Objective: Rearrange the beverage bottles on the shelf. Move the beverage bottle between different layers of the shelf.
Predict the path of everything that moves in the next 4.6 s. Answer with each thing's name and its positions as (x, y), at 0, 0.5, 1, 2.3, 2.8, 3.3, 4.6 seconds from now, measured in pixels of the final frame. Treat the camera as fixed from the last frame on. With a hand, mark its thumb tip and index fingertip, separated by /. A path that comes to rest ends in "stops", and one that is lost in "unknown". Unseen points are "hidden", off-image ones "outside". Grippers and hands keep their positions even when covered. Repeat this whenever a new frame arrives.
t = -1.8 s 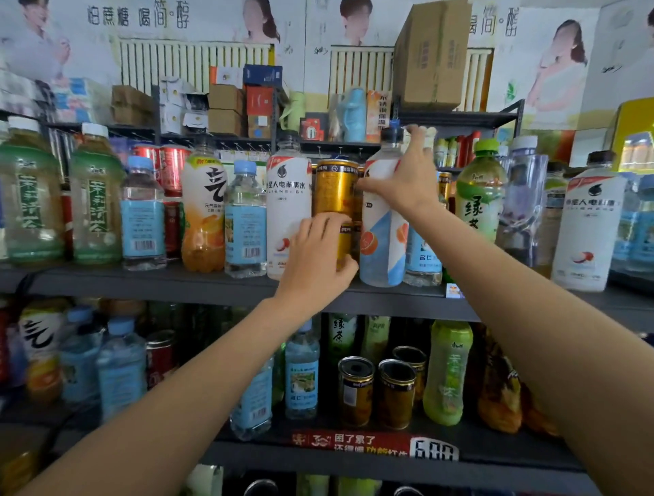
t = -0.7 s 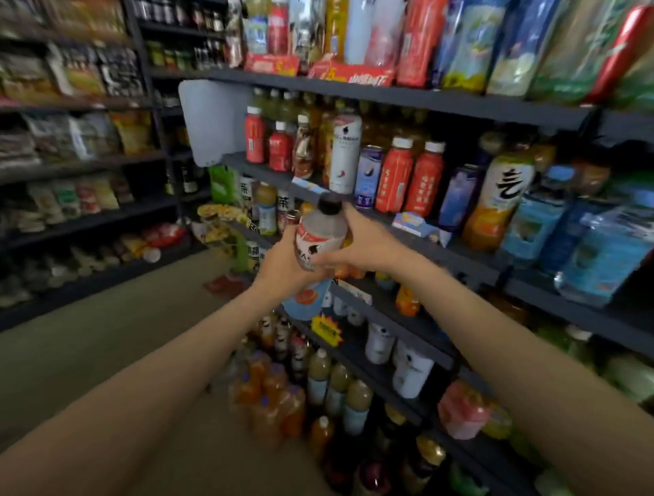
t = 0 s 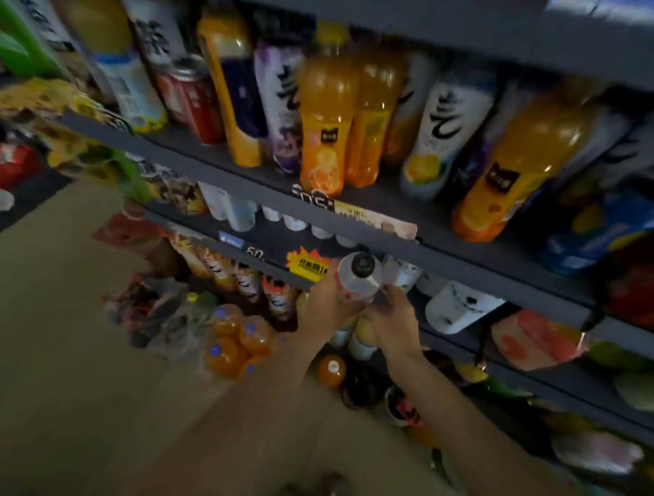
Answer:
white and blue grapefruit drink bottle: (357, 286) (367, 249) (367, 255) stops
left hand: (375, 295)/(348, 259) (373, 256)/(355, 230) (348, 284)/(355, 270) unknown
right hand: (366, 302)/(370, 289) (359, 292)/(354, 269) (374, 296)/(361, 281) unknown

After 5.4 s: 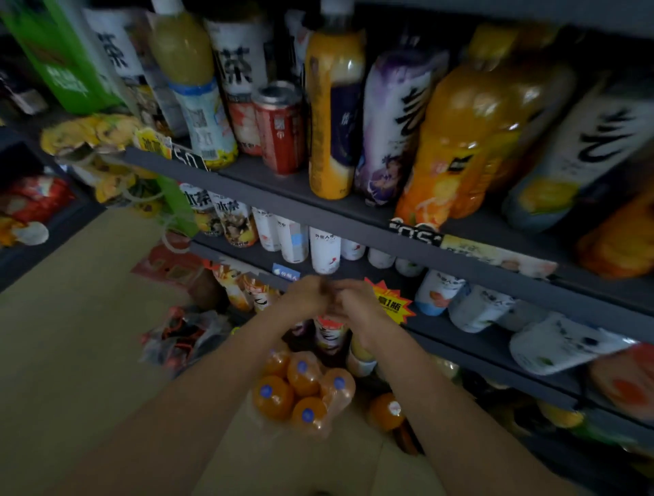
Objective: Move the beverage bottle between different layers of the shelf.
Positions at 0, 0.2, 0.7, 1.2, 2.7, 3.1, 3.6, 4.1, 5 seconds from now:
left hand: (337, 298)/(331, 303) (415, 299)/(412, 303) unknown
right hand: (332, 296)/(323, 291) (402, 272)/(405, 281) unknown

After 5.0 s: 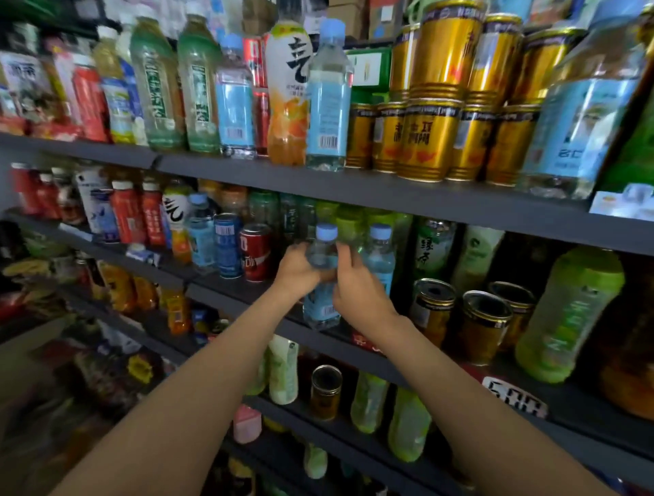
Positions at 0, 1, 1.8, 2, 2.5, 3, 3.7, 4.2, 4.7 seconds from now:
blue-label water bottle: (323, 278) hidden outside outside hidden hidden hidden hidden hidden
blue-label water bottle: (378, 261) (378, 261) (378, 261) (378, 261) (378, 261) (375, 276) (374, 281) outside hidden

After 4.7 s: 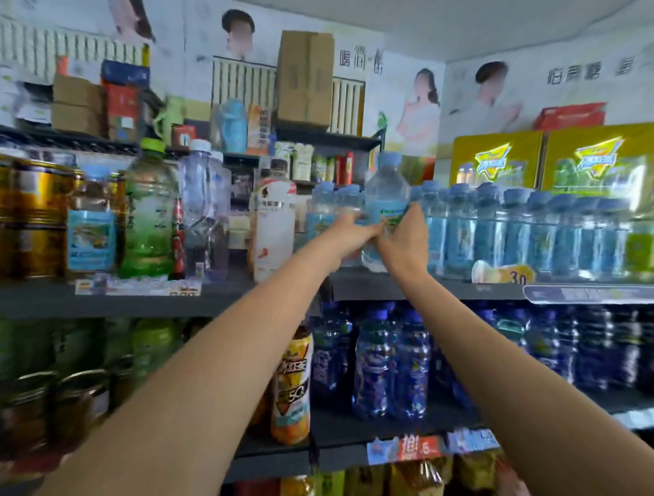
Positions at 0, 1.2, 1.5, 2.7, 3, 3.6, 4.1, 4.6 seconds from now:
blue-label water bottle: (385, 212) (395, 227) stops
blue-label water bottle: (91, 225) (91, 225) (64, 223) (311, 178) (352, 223) (343, 226) hidden hidden
left hand: (385, 227)/(376, 221) (198, 212)/(192, 193) (31, 239)/(10, 214) (320, 188)/(303, 169) (353, 234)/(350, 229) (258, 199)/(263, 177) outside outside
right hand: (372, 227)/(400, 208) (220, 223)/(223, 217) (42, 234)/(65, 198) (321, 192)/(334, 170) (353, 237)/(349, 236) (275, 202)/(273, 187) outside outside

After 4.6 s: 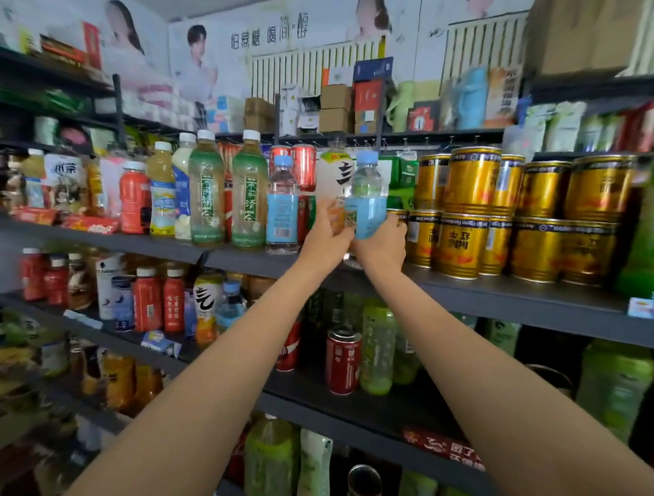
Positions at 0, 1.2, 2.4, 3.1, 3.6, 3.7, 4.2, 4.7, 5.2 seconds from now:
blue-label water bottle: (364, 208) outside hidden hidden hidden hidden outside stops
blue-label water bottle: (282, 207) (282, 207) (282, 207) (275, 203) (374, 143) (472, 117) outside outside outside
left hand: (352, 227)/(339, 198) outside (366, 209)/(349, 187) (295, 223)/(276, 216) (398, 167)/(401, 163) (497, 150)/(498, 142) outside outside outside
right hand: (346, 232)/(382, 218) outside (437, 254)/(430, 217) (284, 241)/(293, 219) (395, 170)/(400, 155) (482, 160)/(500, 134) outside outside outside

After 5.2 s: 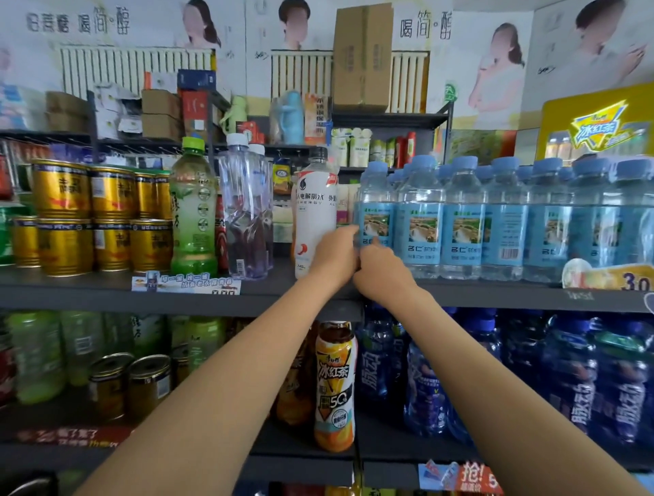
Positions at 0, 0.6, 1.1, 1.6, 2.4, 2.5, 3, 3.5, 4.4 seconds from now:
white lychee drink bottle: (315, 213) (310, 207) outside outside outside outside outside outside outside
left hand: (353, 243)/(360, 232) (283, 215)/(257, 193) outside outside outside outside outside outside outside
right hand: (366, 266)/(363, 261) (284, 232)/(333, 214) outside outside outside outside outside outside outside

